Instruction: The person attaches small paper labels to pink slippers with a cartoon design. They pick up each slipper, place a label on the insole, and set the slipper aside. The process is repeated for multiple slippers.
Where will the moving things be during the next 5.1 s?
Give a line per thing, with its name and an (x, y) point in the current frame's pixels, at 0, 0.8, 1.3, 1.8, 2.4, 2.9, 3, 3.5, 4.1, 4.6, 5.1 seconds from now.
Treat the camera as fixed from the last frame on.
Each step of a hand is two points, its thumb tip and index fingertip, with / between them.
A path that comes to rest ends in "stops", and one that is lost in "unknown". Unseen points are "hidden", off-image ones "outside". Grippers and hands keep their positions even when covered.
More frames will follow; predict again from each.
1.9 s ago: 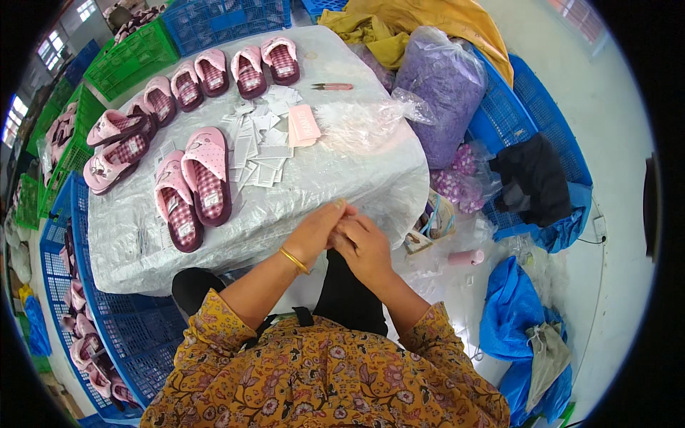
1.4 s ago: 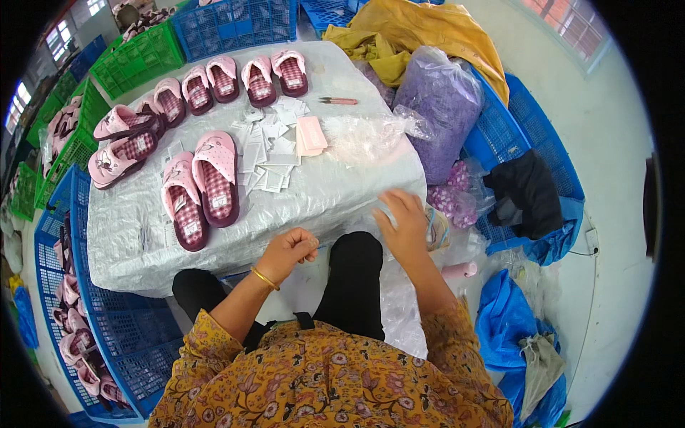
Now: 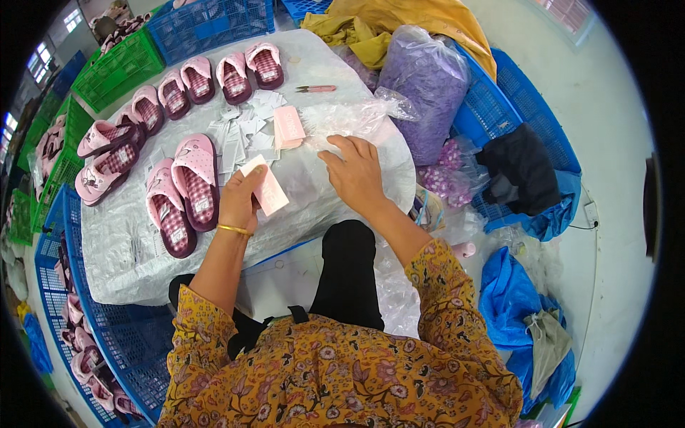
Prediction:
pink cartoon slipper with plaid insole (left foot): (170, 208) (170, 208) (170, 208) (170, 208) (170, 208) (170, 208) (170, 208) (170, 208) (170, 208) (170, 208) (163, 171)
pink paper tag: (265, 185) (343, 144) (336, 179) (322, 220) (316, 225) (316, 227) (316, 227) (317, 228) (317, 261) (319, 257) hidden
thin plastic tag string: hidden (291, 229) (351, 226) (330, 225) (349, 279) (351, 277) (348, 277) (347, 277) (346, 270) (308, 239) (315, 237)
left hand: (261, 167)/(265, 168) (342, 130)/(342, 131) (335, 168)/(338, 170) (317, 218)/(322, 214) (314, 225)/(319, 218) (310, 229)/(316, 222) (311, 229)/(316, 221) (312, 231)/(316, 224) (312, 240)/(313, 239) (301, 241)/(299, 238) (189, 189)/(171, 165)
right hand: (332, 167)/(326, 158) (297, 242)/(294, 236) (348, 221)/(349, 213) (326, 219)/(334, 195) (325, 226)/(326, 206) (324, 227)/(323, 212) (324, 228)/(323, 212) (324, 229)/(323, 213) (318, 245)/(320, 233) (311, 242)/(311, 229) (313, 237)/(313, 225)

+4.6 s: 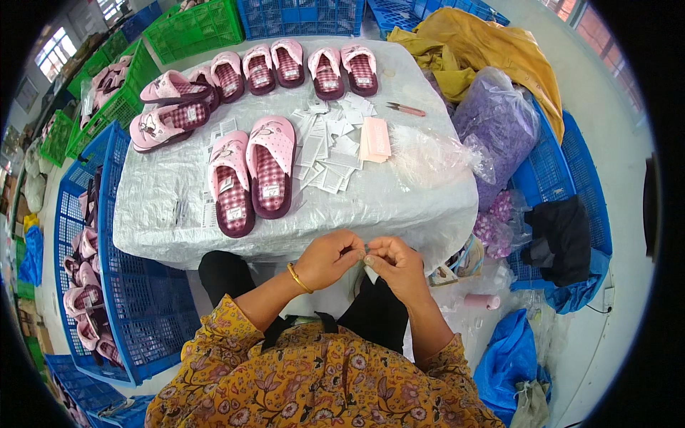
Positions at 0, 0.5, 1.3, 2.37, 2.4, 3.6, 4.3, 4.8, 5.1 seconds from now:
pink cartoon slipper with plaid insole (left foot): (231, 183) (234, 143) (224, 157) (288, 168) stops
pink cartoon slipper with plaid insole (right foot): (271, 167) (271, 167) (273, 173) (329, 178) stops
white barcode tag: hidden hidden (204, 200) (201, 202) (201, 202) (243, 273) (256, 280) stops
thin plastic tag string: (366, 255) (370, 254) (376, 259) (359, 264) (359, 265) (254, 264) (268, 265) (280, 255) (280, 256)
left hand: (359, 256)/(358, 252) (257, 171)/(246, 141) (256, 155)/(255, 142) (218, 185)/(197, 174) (216, 184)/(197, 174) (262, 270)/(264, 255) (273, 269)/(267, 258) (242, 248)/(252, 248) (254, 249)/(269, 254)
right hand: (368, 259)/(370, 246) (370, 253)/(371, 242) (375, 255)/(376, 245) (359, 258)/(361, 246) (359, 259)/(361, 247) (257, 261)/(256, 253) (271, 263)/(271, 254) (280, 253)/(283, 247) (280, 252)/(284, 245)

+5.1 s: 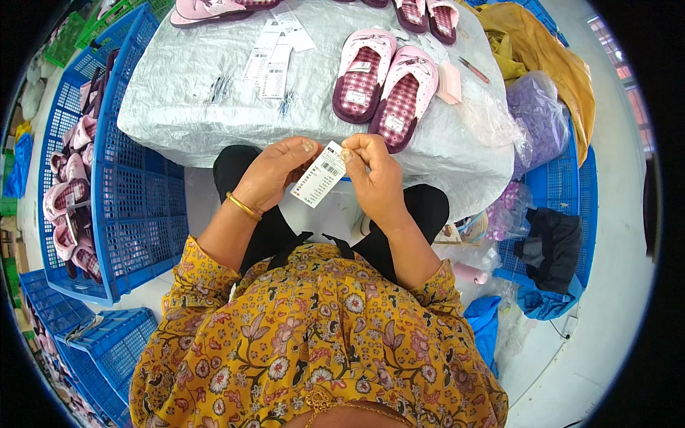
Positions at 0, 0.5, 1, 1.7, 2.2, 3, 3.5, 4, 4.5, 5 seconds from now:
pink cartoon slipper with plaid insole (left foot): (363, 75) (363, 75) (363, 75) (363, 75) (363, 75) (363, 75) (363, 75) (363, 75) (371, 60) (346, 21)
pink cartoon slipper with plaid insole (right foot): (405, 97) (405, 97) (405, 97) (405, 97) (405, 97) (405, 97) (405, 97) (405, 97) (404, 99) (366, 68)
white barcode tag: (320, 174) (325, 179) (321, 178) (322, 179) (324, 186) (329, 174) (315, 205) (346, 193) (374, 181) (377, 179)
thin plastic tag string: (344, 157) (343, 154) (342, 153) (341, 155) (332, 159) (334, 166) (327, 194) (348, 189) (372, 180) (373, 185)
left hand: (312, 144)/(325, 153) (321, 164)/(324, 163) (322, 153)/(322, 154) (325, 156)/(325, 156) (329, 167)/(324, 169) (325, 171)/(317, 170) (319, 185)/(317, 187) (347, 185)/(343, 182) (389, 83)/(372, 44) (349, 40)/(345, 27)
right hand: (345, 153)/(351, 146) (344, 153)/(348, 145) (343, 155)/(344, 149) (343, 155)/(344, 150) (336, 159)/(336, 150) (338, 170)/(339, 159) (333, 196)/(336, 186) (349, 191)/(352, 178) (370, 182)/(371, 175) (371, 187)/(372, 180)

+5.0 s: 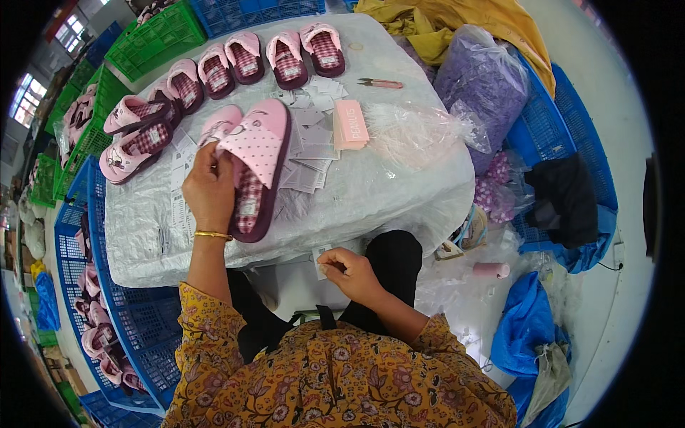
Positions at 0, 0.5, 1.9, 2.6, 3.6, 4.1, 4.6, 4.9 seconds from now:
pink cartoon slipper with plaid insole (left foot): (217, 134) (205, 176) stops
pink cartoon slipper with plaid insole (right foot): (257, 167) (242, 168) stops
white barcode tag: (322, 260) (328, 267) (334, 255) (331, 258) (327, 283) (321, 283) (315, 284) (312, 284)
thin plastic tag string: (323, 265) (327, 264) (336, 245) (329, 234) (316, 264) (309, 272) (313, 275) (319, 268)
narrow white paper label: hidden hidden hidden (309, 250) (299, 260) (302, 275) (313, 289) (311, 282)
left hand: (226, 154)/(217, 142) (288, 165)/(283, 147) (283, 198)/(280, 196) (290, 272)/(291, 271) (298, 268)/(292, 269) (299, 275)/(302, 273) (308, 276)/(306, 272) (296, 257)/(295, 253)
right hand: (322, 269)/(321, 261) (327, 266)/(327, 260) (337, 246)/(336, 240) (331, 232)/(329, 227) (316, 264)/(315, 248) (313, 275)/(315, 268) (317, 280)/(317, 265) (319, 272)/(319, 262)

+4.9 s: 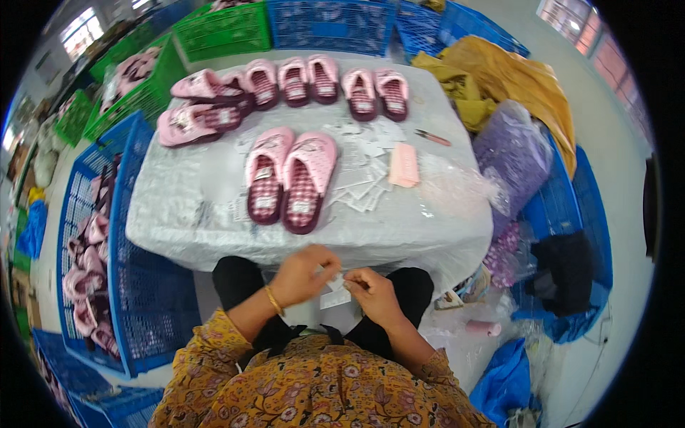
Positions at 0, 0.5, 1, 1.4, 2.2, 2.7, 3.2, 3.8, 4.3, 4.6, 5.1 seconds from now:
pink paper tag: hidden hidden hidden hidden hidden hidden hidden hidden hidden (341, 286) (374, 274)
white barcode tag: (335, 294) (353, 285) hidden hidden (377, 270) (365, 289) (355, 288) (377, 275) (370, 278) (363, 276) (374, 273)
thin plastic tag string: (346, 281) (359, 285) (366, 283) (373, 282) (373, 244) (360, 269) (362, 268) (384, 274) (374, 266) (389, 258) (405, 235)
narrow white paper label: (335, 292) (352, 282) hidden hidden (377, 270) (366, 287) (355, 286) (377, 274) (370, 278) (364, 274) (374, 273)
small white paper label: hidden hidden hidden (371, 131) (367, 236) (358, 267) (358, 274) (377, 270) (371, 275) (366, 274) (375, 272)
left hand: (333, 264)/(333, 260) (369, 144)/(367, 134) (361, 154)/(361, 149) (362, 139)/(364, 127) (355, 237)/(357, 221) (356, 266)/(355, 264) (360, 259)/(357, 257) (318, 171)/(316, 166) (222, 173)/(217, 169) (257, 163)/(257, 157) (365, 297)/(379, 255)
right hand: (346, 284)/(347, 276) (360, 288)/(360, 283) (368, 286)/(367, 280) (375, 283)/(375, 278) (376, 243)/(377, 233) (362, 273)/(364, 265) (361, 272)/(363, 267) (382, 274)/(385, 269) (376, 267)/(377, 261) (396, 246)/(393, 243) (414, 230)/(410, 227)

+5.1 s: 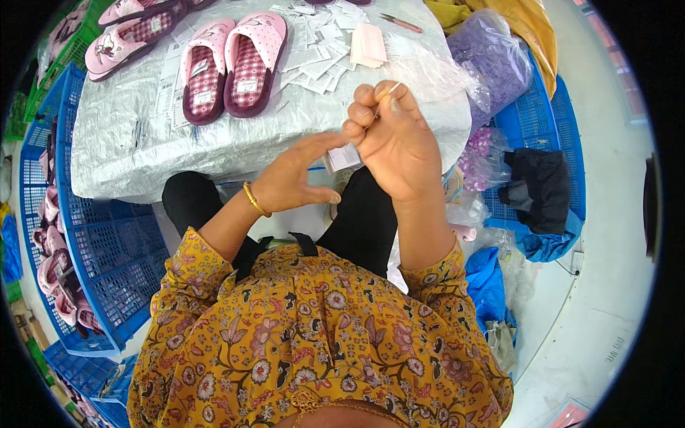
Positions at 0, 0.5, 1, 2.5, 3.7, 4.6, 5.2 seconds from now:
pink cartoon slipper with plaid insole (left foot): (205, 72) (205, 72) (205, 72) (205, 72) (241, 111) (247, 113) (248, 114)
pink cartoon slipper with plaid insole (right foot): (254, 63) (254, 63) (254, 63) (254, 63) (276, 64) stops
pink paper tag: (342, 159) (350, 185) (334, 202) hidden hidden hidden hidden
white barcode tag: (342, 157) (353, 182) (339, 199) (307, 155) (277, 169) (283, 169) (285, 170)
thin plastic tag string: (380, 107) (416, 98) (394, 103) (337, 143) (279, 90) (279, 85) (276, 83)
narrow white paper label: (342, 157) (354, 180) (339, 198) hidden hidden hidden hidden
small white paper label: (344, 156) (356, 179) (341, 195) hidden hidden hidden hidden
left hand: (333, 194)/(345, 143) (322, 210)/(325, 166) (327, 197)/(333, 174) (201, 110)/(220, 82) (257, 77)/(261, 76) (258, 80)/(272, 74) (261, 81)/(267, 74)
right hand: (391, 101)/(386, 97) (447, 84)/(436, 76) (422, 95)/(401, 73) (329, 152)/(334, 141) (277, 96)/(288, 79) (275, 91)/(286, 79) (275, 88)/(286, 76)

